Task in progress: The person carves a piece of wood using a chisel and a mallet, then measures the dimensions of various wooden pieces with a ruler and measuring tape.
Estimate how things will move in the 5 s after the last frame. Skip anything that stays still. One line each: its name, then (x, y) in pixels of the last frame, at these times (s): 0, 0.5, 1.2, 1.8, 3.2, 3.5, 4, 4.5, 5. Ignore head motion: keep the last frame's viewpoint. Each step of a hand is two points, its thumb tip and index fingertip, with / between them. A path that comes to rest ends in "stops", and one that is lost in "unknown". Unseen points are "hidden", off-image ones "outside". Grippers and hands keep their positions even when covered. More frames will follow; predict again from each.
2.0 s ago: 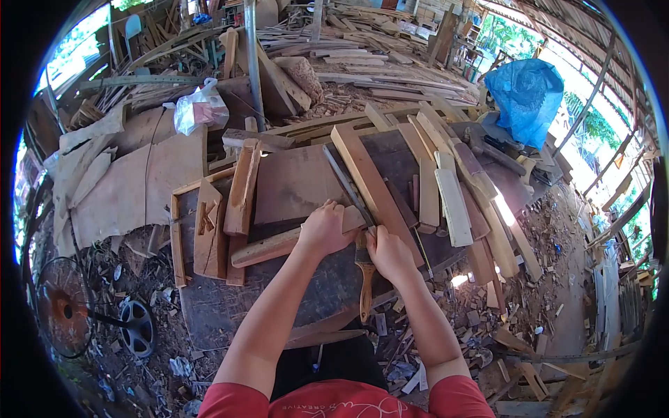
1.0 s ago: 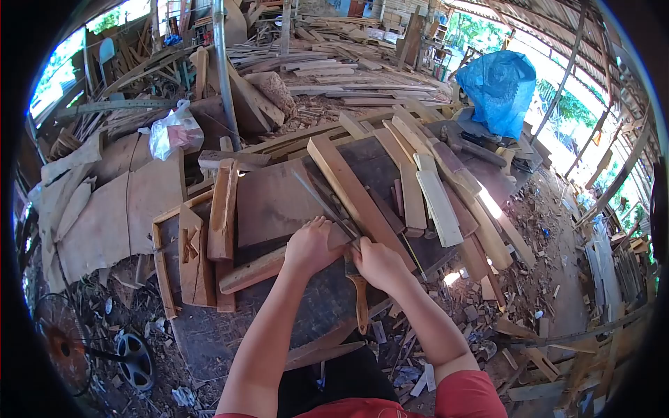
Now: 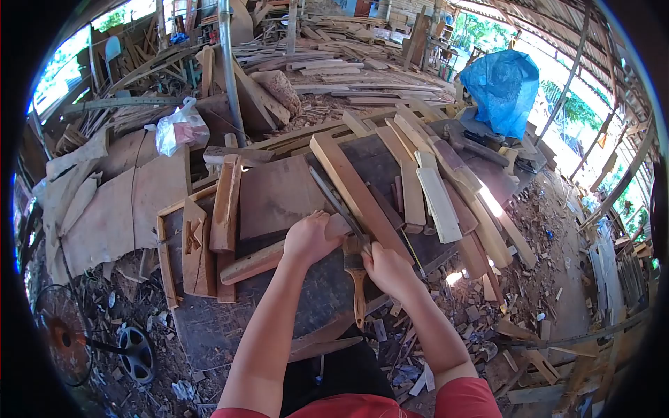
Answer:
long metal file: (338, 205) (352, 223) (372, 254) (346, 217) (359, 236) (332, 196) (368, 251) (334, 202) (370, 253)
right hand: (367, 256)/(376, 257) (382, 277)/(392, 279) (404, 310)/(414, 310) (376, 269)/(385, 272) (389, 289)/(400, 291) (358, 246)/(368, 249) (398, 307)/(410, 308) (364, 248)/(375, 252) (403, 310)/(415, 310)

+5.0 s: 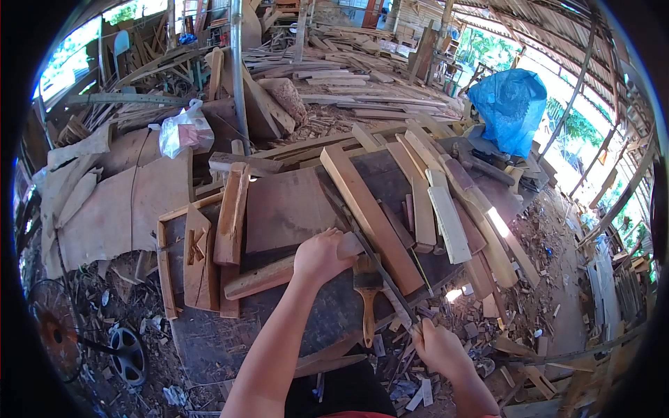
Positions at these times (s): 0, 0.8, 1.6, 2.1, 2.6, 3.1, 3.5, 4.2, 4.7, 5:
long metal file: (383, 273) (377, 215) (351, 220) (349, 219) (347, 218) (350, 222) (349, 218) (349, 219) stops
right hand: (414, 331)/(425, 330) (396, 278)/(405, 282) (378, 269)/(388, 274) unknown

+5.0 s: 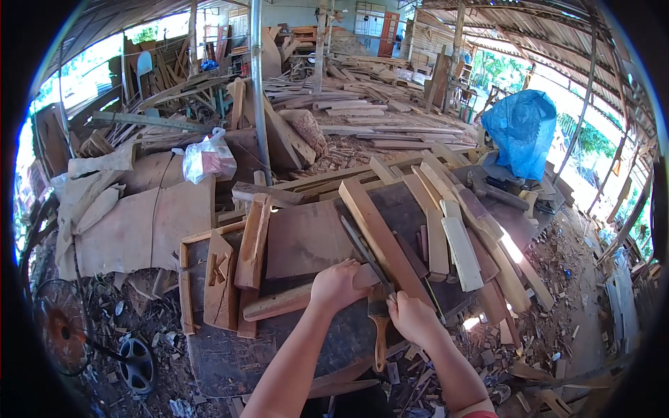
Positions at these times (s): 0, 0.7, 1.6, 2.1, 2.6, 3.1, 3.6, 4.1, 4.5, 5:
long metal file: (367, 254) (390, 294) (395, 302) (372, 263) (373, 263) (391, 293) (362, 247) (395, 299) (365, 251) (393, 296)
right hand: (392, 301)/(402, 306) (413, 345)/(423, 348) (418, 354)/(428, 353) (396, 315)/(405, 317) (397, 312)/(406, 316) (414, 343)/(425, 344) (385, 293)/(393, 296) (419, 351)/(430, 352) (387, 300)/(396, 302) (420, 350)/(432, 352)

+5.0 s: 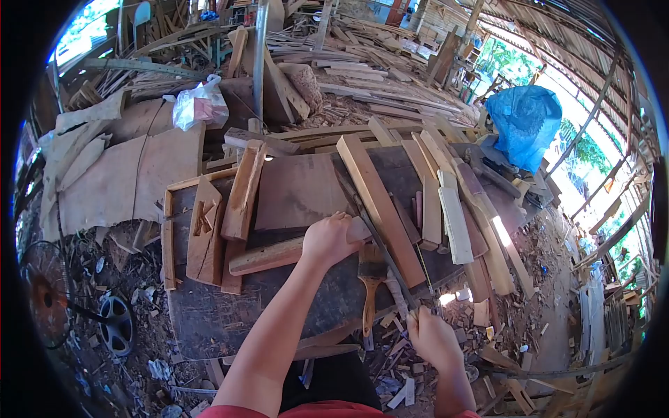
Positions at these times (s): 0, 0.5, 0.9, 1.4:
long metal file: (388, 259) (359, 201) (383, 252) (363, 210)
right hand: (411, 318)/(422, 322) (377, 249)/(384, 255) (405, 311)/(413, 313) (383, 263)/(391, 267)

